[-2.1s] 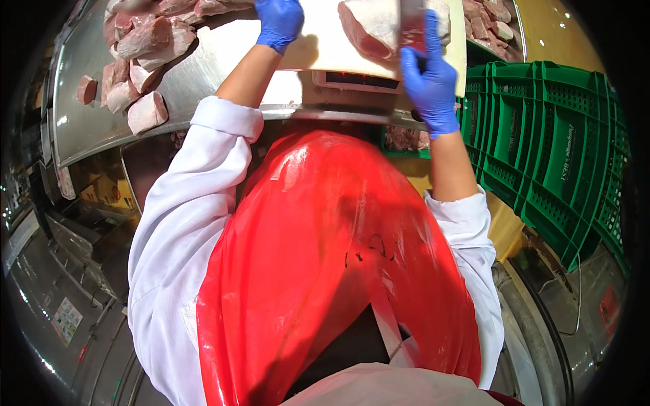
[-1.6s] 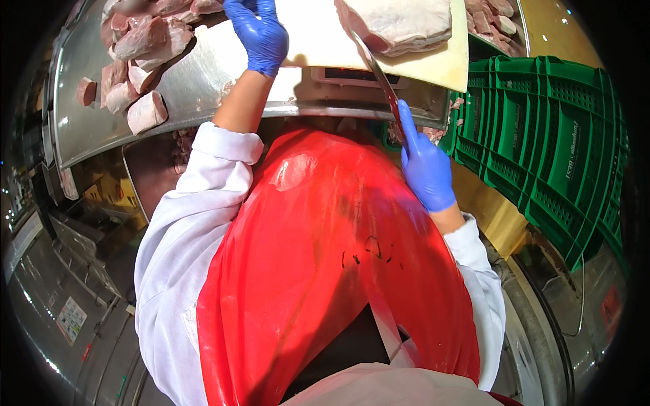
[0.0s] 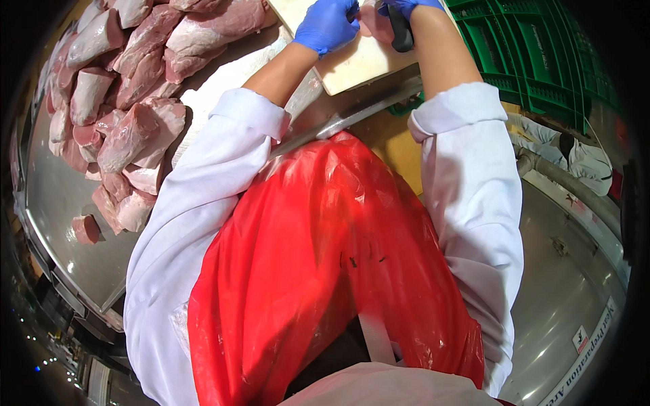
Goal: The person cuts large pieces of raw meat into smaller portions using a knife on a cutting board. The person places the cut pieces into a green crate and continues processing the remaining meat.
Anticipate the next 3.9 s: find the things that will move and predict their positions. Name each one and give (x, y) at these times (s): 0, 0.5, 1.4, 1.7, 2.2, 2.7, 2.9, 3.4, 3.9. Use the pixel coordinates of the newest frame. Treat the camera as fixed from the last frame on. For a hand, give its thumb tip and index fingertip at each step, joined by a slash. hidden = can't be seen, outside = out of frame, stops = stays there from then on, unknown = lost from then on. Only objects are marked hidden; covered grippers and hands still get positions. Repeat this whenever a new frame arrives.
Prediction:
large knife with black handle: (396, 15) (372, 42) (466, 111) (490, 104) outside (412, 4) (408, 19) (389, 10) outside
large fat-covered piece of meat: (378, 22) (397, 24) (392, 12) (392, 12) (373, 4) (380, 0) stops
small meat scrap: hidden (355, 25) (396, 102) (465, 56) hidden hidden hidden hidden hidden
left hand: (350, 18)/(349, 15) (341, 14)/(338, 13) (391, 102)/(403, 92) (463, 65)/(467, 47) (345, 6)/outside (379, 55)/(383, 51) (403, 96)/(408, 94) (405, 63)/(419, 60) (382, 27)/(384, 23)
right hand: outside (379, 75)/(375, 35) (454, 129)/(475, 113) (479, 114)/(498, 102) outside (439, 21)/(431, 3) (453, 26)/(433, 18) (429, 15)/(411, 9) (426, 18)/outside

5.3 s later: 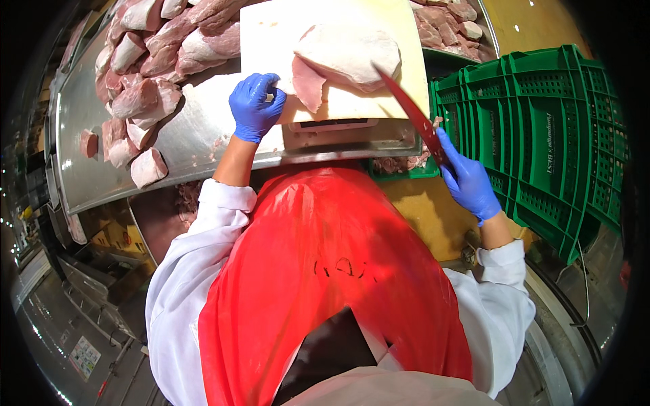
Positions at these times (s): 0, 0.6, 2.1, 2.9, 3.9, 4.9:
large knife with black handle: (425, 127) (328, 44) (338, 33) (392, 183) (324, 90) (423, 120)
large fat-covered piece of meat: (347, 56) (357, 57) (367, 44) (354, 47) stops
long thin meat slice: (308, 84) (312, 91) (317, 97) (302, 87) hidden (139, 210)
left hand: (275, 88)/(277, 79) (303, 73)/(301, 62) (315, 72)/(308, 48) (320, 52)/(325, 25) outside (128, 206)/(118, 208)
right hand: (445, 164)/(438, 126) (336, 94)/(339, 50) (337, 69)/(349, 29) (393, 225)/(407, 189) (339, 122)/(337, 84) (417, 142)/(441, 106)

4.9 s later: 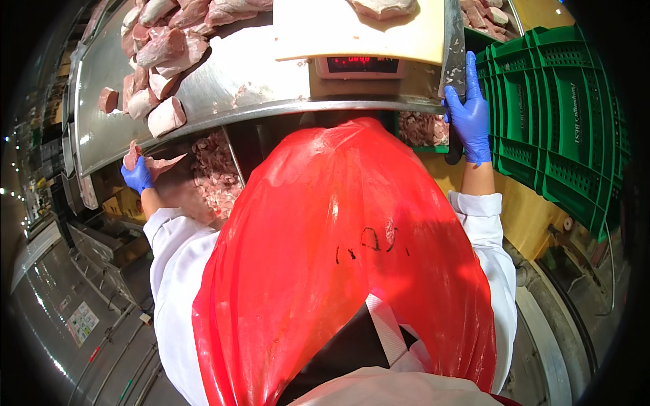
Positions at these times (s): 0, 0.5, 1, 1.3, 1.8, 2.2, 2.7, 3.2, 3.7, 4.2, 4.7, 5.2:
large knife with black handle: (453, 66) (451, 68) outside (357, 30) outside (346, 42) (347, 18) (370, 38) (461, 6) (401, 44) (350, 45) (303, 46)
rectangular fat-covered piece of meat: (167, 117) (167, 117) (167, 117) (167, 117) (167, 117) (167, 117) (167, 117) (167, 117) (167, 117) (167, 117) (167, 117) (178, 108)
small pink meat sliver: hidden hidden outside outside outside outside outside (219, 59) (160, 121) (160, 121) (160, 121) hidden
left hand: (139, 156)/(129, 159) (157, 104)/(134, 101) outside outside outside outside outside (150, 93)/(149, 98) (184, 129)/(169, 126) (211, 50)/(201, 38) (138, 93)/(132, 87) (184, 117)/(176, 92)
right hand: (447, 87)/(470, 54) (444, 87)/(471, 59) outside (356, 82)/(366, 36) (359, 17)/outside (340, 97)/(354, 51) (344, 65)/(358, 25) (407, 97)/(392, 51) (483, 40)/outside (407, 89)/(415, 47) (353, 88)/(365, 47) (314, 77)/(313, 37)

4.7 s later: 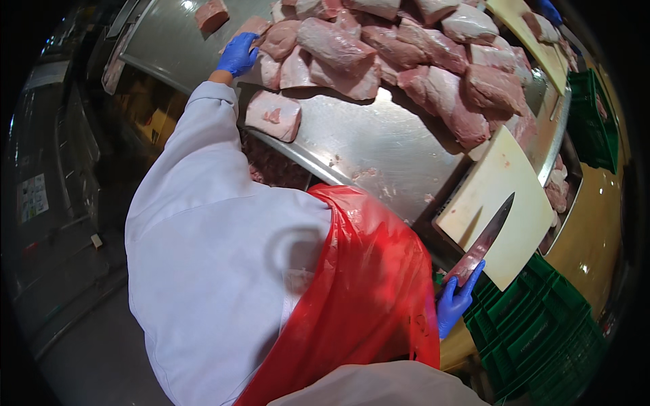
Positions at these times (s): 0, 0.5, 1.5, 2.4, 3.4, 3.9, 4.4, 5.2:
large knife with black handle: (477, 251) (461, 229) (493, 264) (482, 344) (505, 320) (505, 287) (514, 256) (507, 223)
rectangular fat-covered piece of meat: (273, 115) (290, 109) (307, 134) (298, 112) (513, 233) (508, 239) (508, 236) (515, 247)
left hand: (264, 51)/(261, 37) (290, 123)/(304, 93) (283, 71)/(292, 77) (307, 102)/(310, 75) (496, 230)/(518, 205) (488, 228)/(499, 205) (489, 232)/(496, 229) (486, 229)/(486, 228)
right hand: (455, 279)/(482, 263) (448, 259)/(471, 234) (474, 286)/(500, 269) (469, 343)/(489, 346) (490, 324)/(512, 323) (489, 294)/(506, 287) (504, 261)/(521, 252) (489, 255)/(507, 237)

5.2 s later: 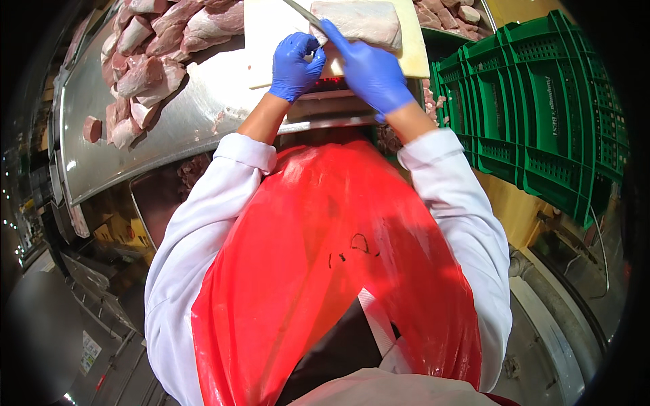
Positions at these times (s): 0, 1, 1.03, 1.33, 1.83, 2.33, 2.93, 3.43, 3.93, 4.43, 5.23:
large knife with black handle: (313, 20) (335, 49) (336, 60) (356, 111) (360, 50) (328, 52) (338, 53) (369, 122) (423, 105) (408, 61) (373, 28)
rectangular fat-covered piece of meat: (361, 24) (353, 23) (353, 23) (353, 23) (370, 20) (342, 23) (393, 33) (358, 28) (358, 28) (358, 28) (340, 20)
pink meat strip: hidden (267, 27) (267, 27) (267, 27) (245, 26) (232, 31) (276, 37) (247, 37) hidden hidden hidden
left hand: (319, 49)/(315, 48) (262, 21)/(264, 13) (264, 17)/(265, 11) (324, 24)/(315, 21) (316, 33)/(311, 30) (306, 27)/(300, 28) (323, 21)/(324, 18) (304, 17)/(301, 12) (216, 37)/(217, 31) (192, 84)/(181, 73) (318, 39)/(305, 31)
right hand: (355, 62)/(332, 28) (342, 101)/(344, 55) (343, 112)/(345, 66) (362, 156)/(370, 110) (354, 13)/(368, 9) (338, 98)/(341, 52) (325, 9)/outside (387, 190)/(378, 136) (412, 133)/(442, 100) (400, 79)/(427, 50) (368, 38)/(383, 2)

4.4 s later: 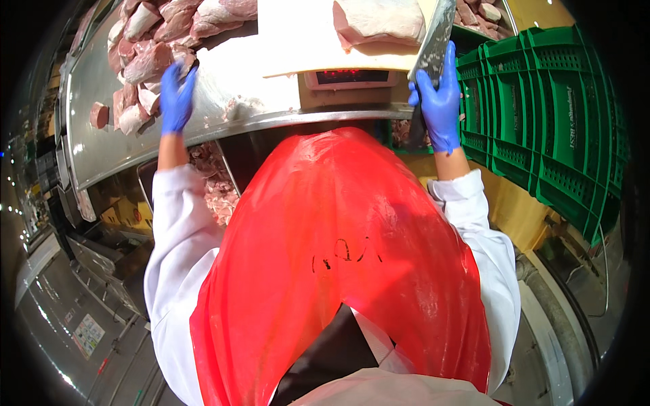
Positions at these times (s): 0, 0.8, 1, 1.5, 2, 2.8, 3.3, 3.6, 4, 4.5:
large knife with black handle: (429, 56) (393, 20) (365, 16) (373, 51) (370, 25) (375, 23) (416, 78) (470, 101) (417, 43) (407, 13)
rectangular fat-covered piece of meat: (379, 21) (358, 9) (368, 14) stops
triangular meat trimming: hidden hidden hidden hidden hidden (335, 30) (313, 27) (234, 10) hidden hidden
left hand: (199, 72)/(187, 61) (334, 28)/(320, 19) (329, 26)/(323, 26) (321, 31)/(317, 33) (322, 27)/(317, 32) (339, 41)/(333, 33) (300, 32)/(293, 31) (211, 5)/outside outside (314, 8)/(306, 9)
right hand: (420, 75)/(449, 46) (387, 30)/outside (370, 34)/outside (426, 104)/(393, 64) (391, 59)/(377, 19) (401, 64)/(385, 20) (464, 129)/(435, 90) (474, 146)/(486, 107) (405, 62)/(437, 30) (404, 20)/outside

